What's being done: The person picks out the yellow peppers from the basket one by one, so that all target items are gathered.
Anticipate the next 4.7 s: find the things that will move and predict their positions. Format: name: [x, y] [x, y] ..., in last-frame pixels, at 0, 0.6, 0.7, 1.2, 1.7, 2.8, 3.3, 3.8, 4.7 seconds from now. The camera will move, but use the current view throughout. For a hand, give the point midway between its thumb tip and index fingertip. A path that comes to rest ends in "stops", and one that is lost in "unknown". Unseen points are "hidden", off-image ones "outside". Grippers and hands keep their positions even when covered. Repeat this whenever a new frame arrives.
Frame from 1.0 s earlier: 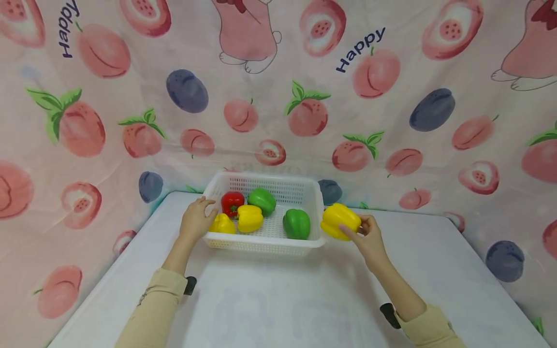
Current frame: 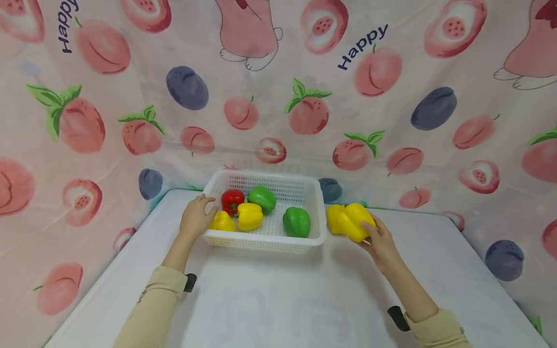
yellow bell pepper: [357, 222] [368, 218] [371, 217] [379, 215] [381, 214] [383, 204] [378, 201] [375, 201] [376, 209]
right hand: [364, 215] [376, 212] [379, 210] [387, 208] [389, 206] [391, 198] [386, 194] [384, 195] [382, 201]

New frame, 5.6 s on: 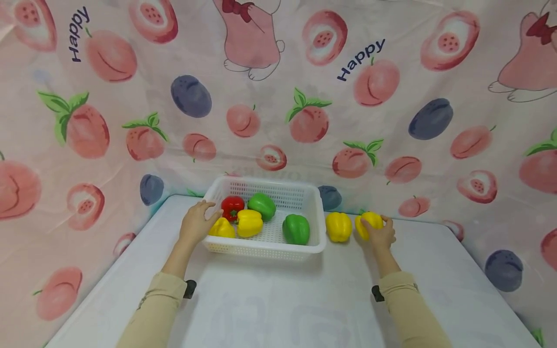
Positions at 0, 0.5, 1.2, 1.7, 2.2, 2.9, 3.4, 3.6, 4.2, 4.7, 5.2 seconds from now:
right hand: [374, 218] [372, 221] [370, 221] [368, 221] [364, 222] stops

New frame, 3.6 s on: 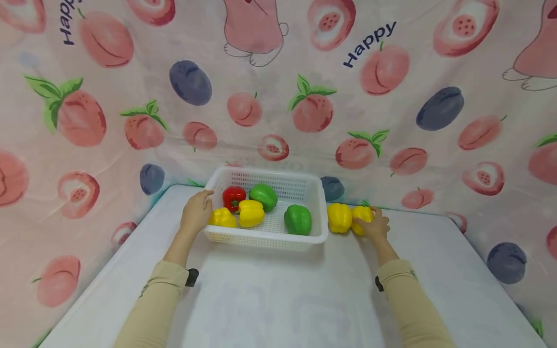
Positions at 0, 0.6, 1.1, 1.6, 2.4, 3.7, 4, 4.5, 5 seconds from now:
right hand: [366, 213] [368, 213] [367, 212] [366, 212] [361, 209] [329, 197] [315, 196] [293, 197] [274, 200]

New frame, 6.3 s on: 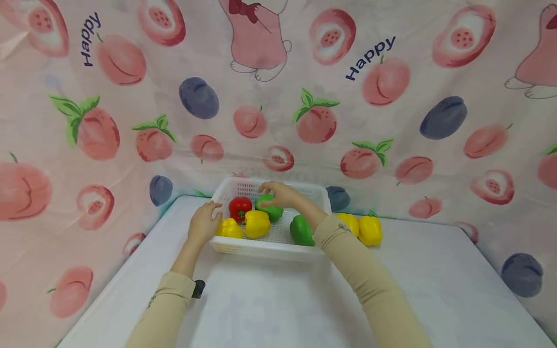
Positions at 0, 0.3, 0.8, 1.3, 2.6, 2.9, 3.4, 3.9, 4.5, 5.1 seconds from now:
yellow bell pepper: [257, 224] [257, 224] [256, 224] [257, 225] [255, 225] [256, 222] [256, 217] [258, 211] [269, 206] [272, 202]
right hand: [260, 200] [256, 206] [249, 212] [250, 218] [250, 222] [250, 218] [250, 212] [253, 207] [263, 204] [270, 199]

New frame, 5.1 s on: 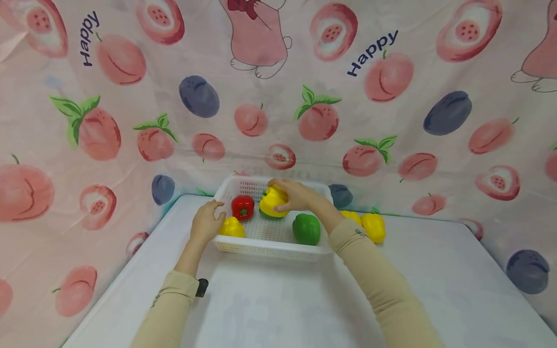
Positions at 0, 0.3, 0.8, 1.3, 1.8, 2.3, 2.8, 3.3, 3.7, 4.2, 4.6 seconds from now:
yellow bell pepper: [274, 201] [277, 199] [289, 194] [296, 201] [310, 212] [326, 218] [343, 223] [356, 231] [359, 240] [357, 248] [357, 250]
right hand: [272, 198] [275, 196] [286, 189] [293, 195] [308, 203] [326, 210] [344, 216] [356, 223] [359, 233] [359, 240] [358, 242]

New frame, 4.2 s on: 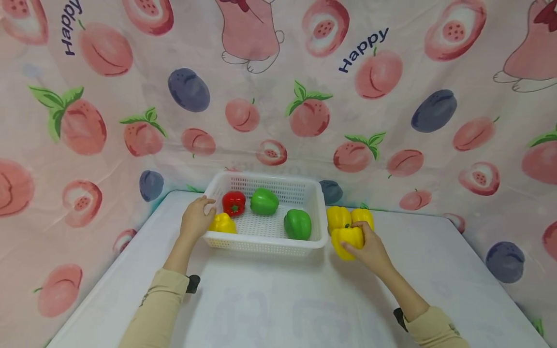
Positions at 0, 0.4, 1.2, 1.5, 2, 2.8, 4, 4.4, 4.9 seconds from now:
right hand: [349, 234] [348, 237] [345, 237] [344, 237] [337, 236] [340, 236] [342, 233] [344, 229] [346, 230]

